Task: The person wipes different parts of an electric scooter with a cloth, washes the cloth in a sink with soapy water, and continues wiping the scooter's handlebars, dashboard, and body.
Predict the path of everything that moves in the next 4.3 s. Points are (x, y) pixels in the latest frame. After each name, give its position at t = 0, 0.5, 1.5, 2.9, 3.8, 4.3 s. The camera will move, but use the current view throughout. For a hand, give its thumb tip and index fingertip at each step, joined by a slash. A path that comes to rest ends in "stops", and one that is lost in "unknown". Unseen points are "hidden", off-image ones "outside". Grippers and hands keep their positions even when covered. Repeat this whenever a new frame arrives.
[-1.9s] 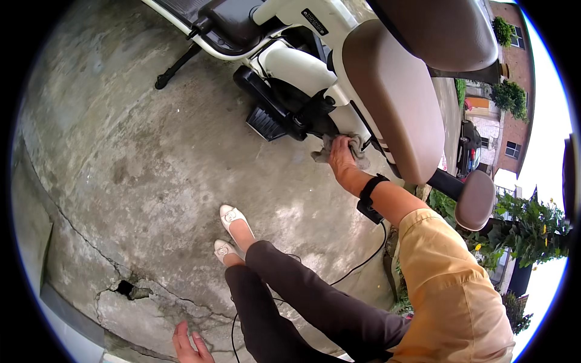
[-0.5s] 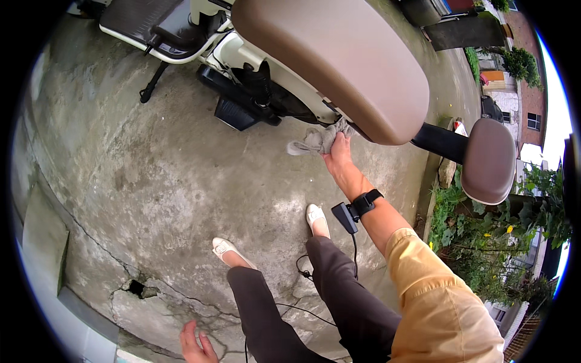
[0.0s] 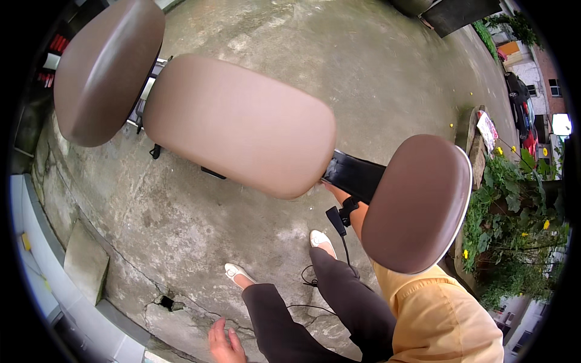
grey cleaning cloth: (314, 169) (345, 160) (268, 103) (293, 153) (272, 120) (240, 99)
left hand: (231, 333)/(222, 323) (358, 317)/(326, 297) (254, 193)/(240, 193) (260, 172)/(240, 166) (265, 165)/(243, 159) (267, 168)/(245, 163)
right hand: (306, 161)/(302, 159) (350, 166)/(346, 154) (283, 105)/(266, 103) (312, 152)/(305, 156) (271, 117)/(268, 121) (251, 102)/(240, 99)

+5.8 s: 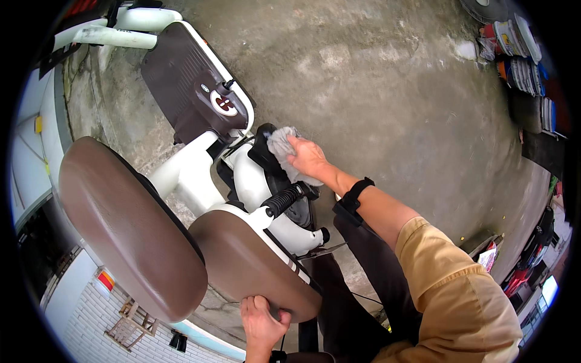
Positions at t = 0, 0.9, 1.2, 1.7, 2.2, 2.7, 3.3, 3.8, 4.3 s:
grey cleaning cloth: (285, 150) (310, 212) (346, 212) (310, 237) (324, 230) (390, 239) (287, 221) (283, 225) (329, 200)
left hand: (279, 312)/(268, 307) (274, 310)/(263, 307) (226, 338)/(223, 333) outside (379, 327)/(375, 321) (381, 247)/(381, 237) (289, 215)/(260, 228) (283, 222)/(252, 225) (337, 209)/(314, 202)
right hand: (287, 161)/(285, 141) (305, 235)/(289, 223) (353, 218)/(340, 212) (322, 242)/(309, 242) (326, 232)/(319, 232) (398, 255)/(387, 243) (424, 168)/(416, 156) (424, 165)/(418, 158) (427, 154)/(421, 146)

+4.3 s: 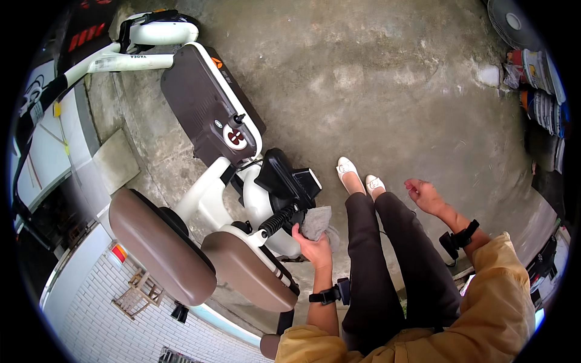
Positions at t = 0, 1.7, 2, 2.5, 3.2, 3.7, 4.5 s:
grey cleaning cloth: (316, 223) (277, 152) (307, 180) (300, 179) (296, 199) (299, 183) (223, 109)
left hand: (321, 231)/(303, 224) (285, 171)/(283, 164) (315, 194)/(314, 184) (318, 193)/(311, 187) (298, 208)/(297, 206) (310, 202)/(300, 191) (229, 123)/(227, 117)
right hand: (412, 192)/(408, 184) (442, 154)/(437, 146) (437, 157)/(432, 150) (447, 162)/(442, 155) (437, 163)/(432, 156) (442, 167)/(438, 160) (451, 121)/(447, 117)

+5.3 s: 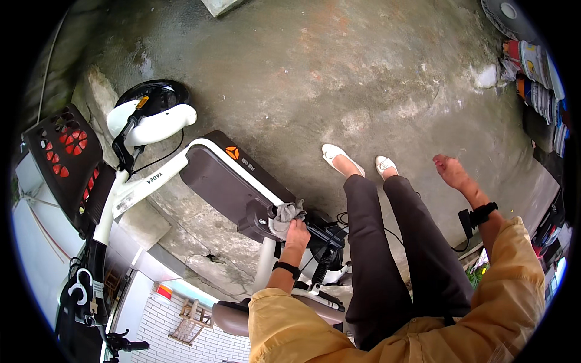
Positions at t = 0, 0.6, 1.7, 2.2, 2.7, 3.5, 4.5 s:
grey cleaning cloth: (285, 217) (291, 213) (196, 133) (291, 197) (226, 133) (193, 138) (163, 181)
left hand: (303, 234)/(302, 230) (303, 230)/(302, 224) (201, 140)/(201, 139) (309, 210)/(304, 205) (245, 148)/(243, 146) (195, 146)/(190, 150) (158, 193)/(156, 187)
right hand: (440, 164)/(436, 159) (429, 157)/(425, 153) (428, 119)/(425, 116) (431, 125)/(428, 121) (433, 125)/(430, 123) (403, 85)/(399, 84) (277, 81)/(267, 74)

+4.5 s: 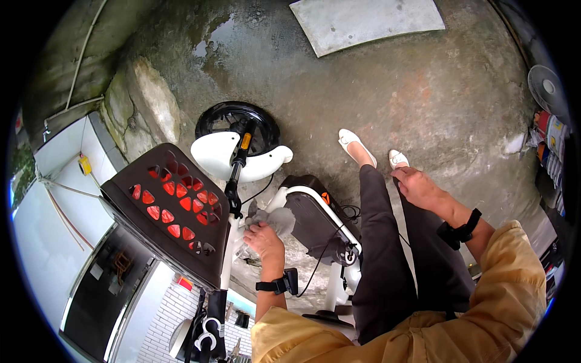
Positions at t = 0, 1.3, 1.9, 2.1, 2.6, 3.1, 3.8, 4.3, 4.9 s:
grey cleaning cloth: (270, 223) (289, 183) (263, 238) (301, 217) (317, 234) (288, 195) (225, 77) (212, 110) (260, 112)
left hand: (265, 234)/(260, 228) (291, 192)/(286, 187) (255, 243)/(247, 241) (298, 228)/(293, 220) (314, 240)/(310, 233) (292, 199)/(287, 191) (236, 93)/(224, 82) (217, 109)/(216, 109) (272, 116)/(270, 116)
right hand: (403, 185)/(396, 174) (425, 161)/(418, 152) (446, 160)/(440, 152) (456, 162)/(451, 156) (527, 222)/(525, 221) (509, 201)/(506, 199) (431, 52)/(421, 47) (397, 47)/(390, 44) (396, 48)/(388, 44)

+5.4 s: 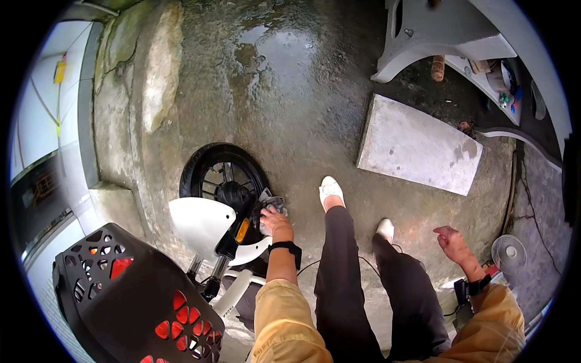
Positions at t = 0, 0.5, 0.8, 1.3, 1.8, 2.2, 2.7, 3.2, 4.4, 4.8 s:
grey cleaning cloth: (271, 208) (229, 172) (232, 175) (249, 175) (238, 180) (293, 211) (295, 262) (312, 296) hidden hidden
left hand: (279, 220)/(275, 216) (244, 179)/(233, 178) (245, 180)/(228, 183) (258, 187)/(251, 183) (257, 188)/(251, 183) (294, 223)/(293, 221) (306, 285)/(300, 274) (307, 317)/(288, 298) unknown
right hand: (442, 239)/(437, 232) (437, 243)/(431, 237) (435, 240)/(430, 233) (443, 236)/(439, 228) (436, 241)/(432, 234) (448, 248)/(444, 240) (471, 274)/(468, 269) (461, 351)/(460, 351) unknown

